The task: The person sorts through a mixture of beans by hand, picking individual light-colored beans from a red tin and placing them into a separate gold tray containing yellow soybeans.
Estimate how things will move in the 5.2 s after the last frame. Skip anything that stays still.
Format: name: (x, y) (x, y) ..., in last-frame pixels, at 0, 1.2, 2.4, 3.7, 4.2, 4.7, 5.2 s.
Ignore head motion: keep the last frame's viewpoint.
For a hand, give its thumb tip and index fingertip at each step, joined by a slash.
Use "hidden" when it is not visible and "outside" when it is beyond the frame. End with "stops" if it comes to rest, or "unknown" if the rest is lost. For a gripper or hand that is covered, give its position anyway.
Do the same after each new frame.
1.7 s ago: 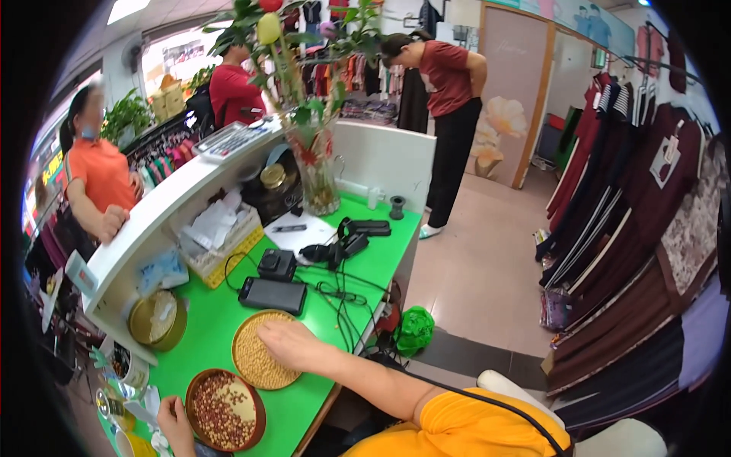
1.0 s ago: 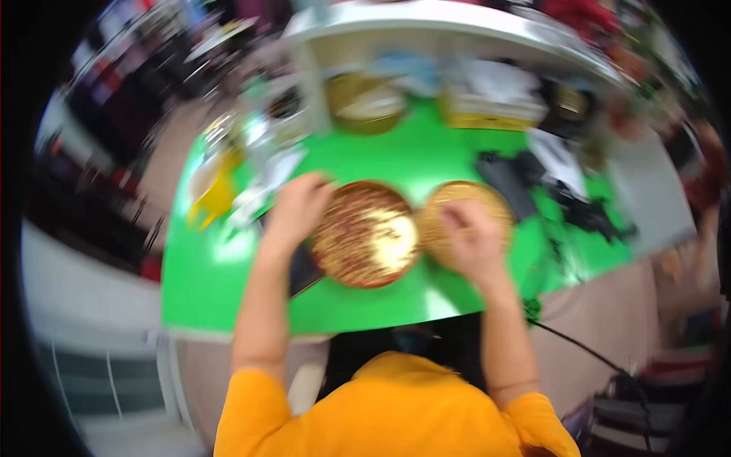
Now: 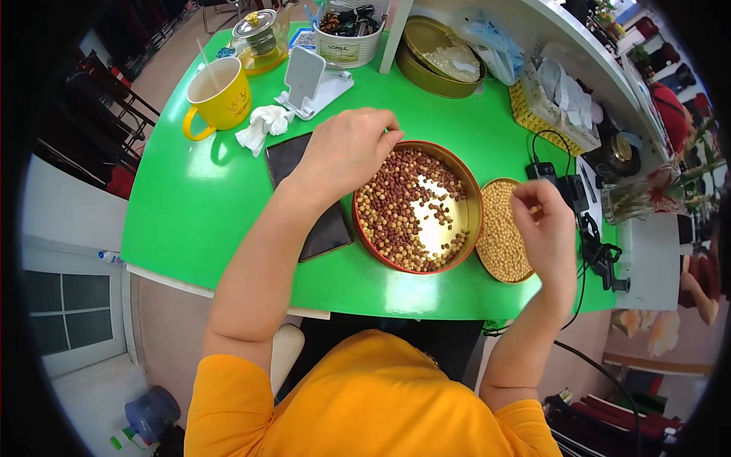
right hand: (505, 200)/(510, 190) (462, 213)/(462, 212) (446, 213)/(447, 204) (432, 230)/(433, 220) (418, 234)/(419, 227) (414, 245)/(415, 237) (420, 241)/(422, 234)

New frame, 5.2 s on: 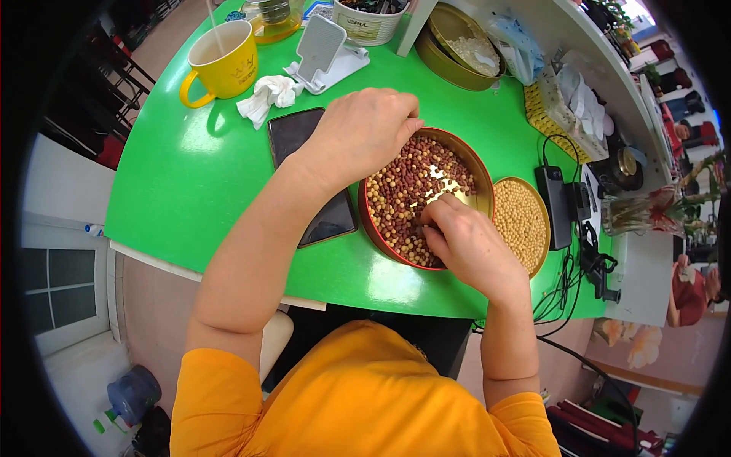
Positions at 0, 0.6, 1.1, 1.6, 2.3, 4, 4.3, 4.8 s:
light-colored soybean: hidden hidden hidden hidden hidden hidden (429, 160) (464, 178)
right hand: (430, 231)/(432, 224) (433, 233)/(432, 225) (462, 238)/(458, 228) (442, 235)/(438, 229) (450, 177)/(448, 167) (440, 175)/(438, 171) (438, 172)/(442, 164) (474, 185)/(477, 178)

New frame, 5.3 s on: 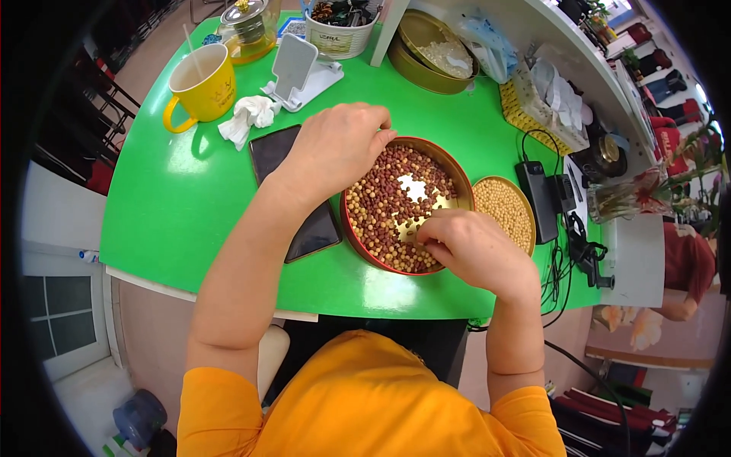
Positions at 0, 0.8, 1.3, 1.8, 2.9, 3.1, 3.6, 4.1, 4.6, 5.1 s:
light-colored soybean: hidden hidden (424, 198) (470, 195) hidden hidden hidden hidden hidden hidden
light-colored soybean: hidden hidden hidden hidden (433, 215) (488, 219) hidden hidden hidden hidden
light-colored soybean: hidden hidden hidden hidden hidden hidden (409, 240) (460, 220) hidden hidden
right hand: (434, 248)/(430, 242) (429, 248)/(426, 241) (439, 212)/(432, 199) (473, 207)/(472, 194) (454, 225)/(451, 221) (487, 219)/(491, 215) (432, 249)/(433, 246) (464, 224)/(466, 214) (396, 220)/(387, 207) (424, 198)/(424, 187)

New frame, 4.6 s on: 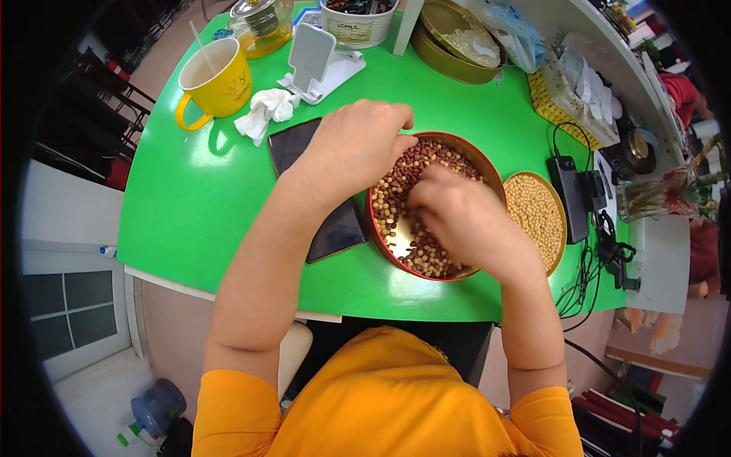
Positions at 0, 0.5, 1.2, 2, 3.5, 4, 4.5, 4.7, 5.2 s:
light-colored soybean: hidden hidden hidden hidden (424, 191) (539, 214) hidden hidden hidden
left hand: (413, 140)/(401, 130) (420, 137)/(404, 131) (415, 132)/(398, 126) (415, 136)/(397, 128) (432, 129)/(414, 120) (417, 132)/(398, 124) (421, 136)/(403, 127) stops
right hand: (426, 223)/(416, 209) (455, 201)/(455, 189) (411, 204)/(407, 195) (392, 206)/(372, 186) (430, 203)/(432, 195) (539, 218)/(539, 212) (453, 232)/(454, 224) (444, 235)/(446, 229) (416, 214)/(412, 208)

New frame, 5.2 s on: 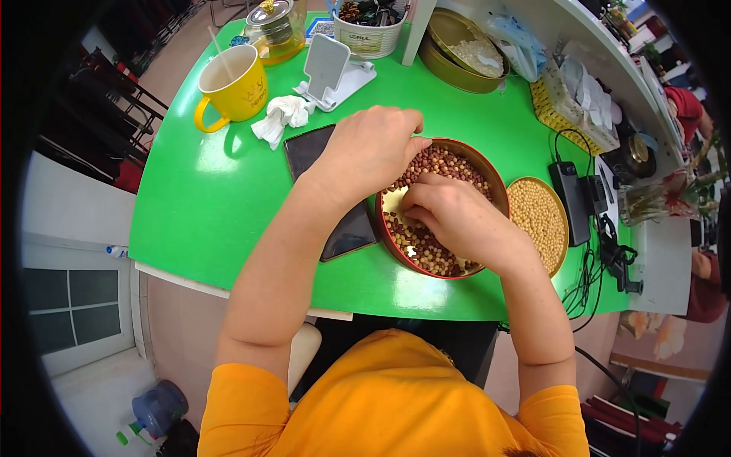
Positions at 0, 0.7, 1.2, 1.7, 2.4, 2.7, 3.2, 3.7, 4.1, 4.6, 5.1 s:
light-colored soybean: hidden hidden hidden hidden (404, 175) (391, 184) (500, 180) (533, 194) hidden hidden hidden
left hand: (421, 142)/(406, 133) (457, 119)/(445, 110) (420, 123)/(395, 118) (411, 103)/(394, 104) unknown
right hand: (418, 217)/(414, 211) (463, 193)/(462, 187) (519, 239)/(528, 223) (440, 240)/(418, 234) (418, 179)/(412, 170) (405, 191)/(398, 181) (501, 186)/(496, 181) (536, 200)/(535, 192) (468, 207)/(471, 204) (466, 197)/(467, 188) (464, 204)/(462, 195)

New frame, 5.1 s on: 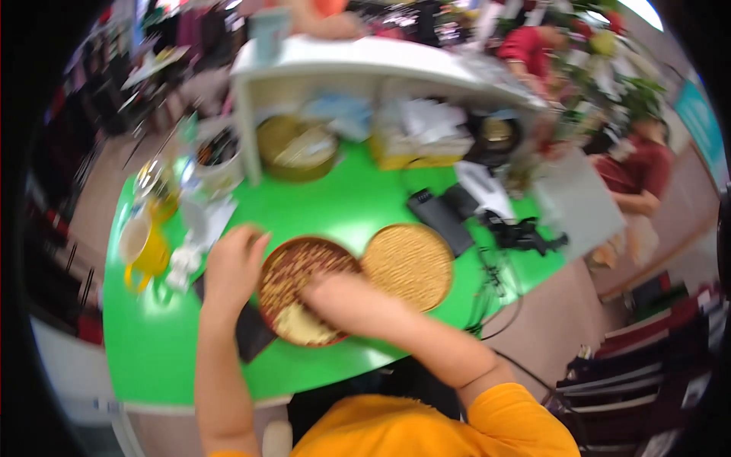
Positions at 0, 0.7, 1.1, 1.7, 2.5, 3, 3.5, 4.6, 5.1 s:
light-colored soybean: (303, 295) (308, 276) (401, 232) (389, 268) hidden hidden hidden hidden hidden
light-colored soybean: hidden hidden hidden hidden (299, 288) (295, 282) (386, 272) hidden hidden
left hand: (263, 239)/(256, 242) (273, 225)/(266, 228) (264, 236)/(256, 240) (246, 264)/(239, 261) (291, 295)/(294, 292) (291, 288)/(287, 284) (372, 270)/(368, 260) (298, 300)/(297, 292) (302, 286)/(293, 280)
right hand: (320, 305)/(317, 299) (326, 295)/(322, 289) (403, 249)/(402, 244) (400, 265)/(392, 265) (373, 342)/(371, 337) (376, 340)/(374, 334) (383, 345)/(381, 338) (379, 344)/(378, 338) (387, 331)/(386, 323)

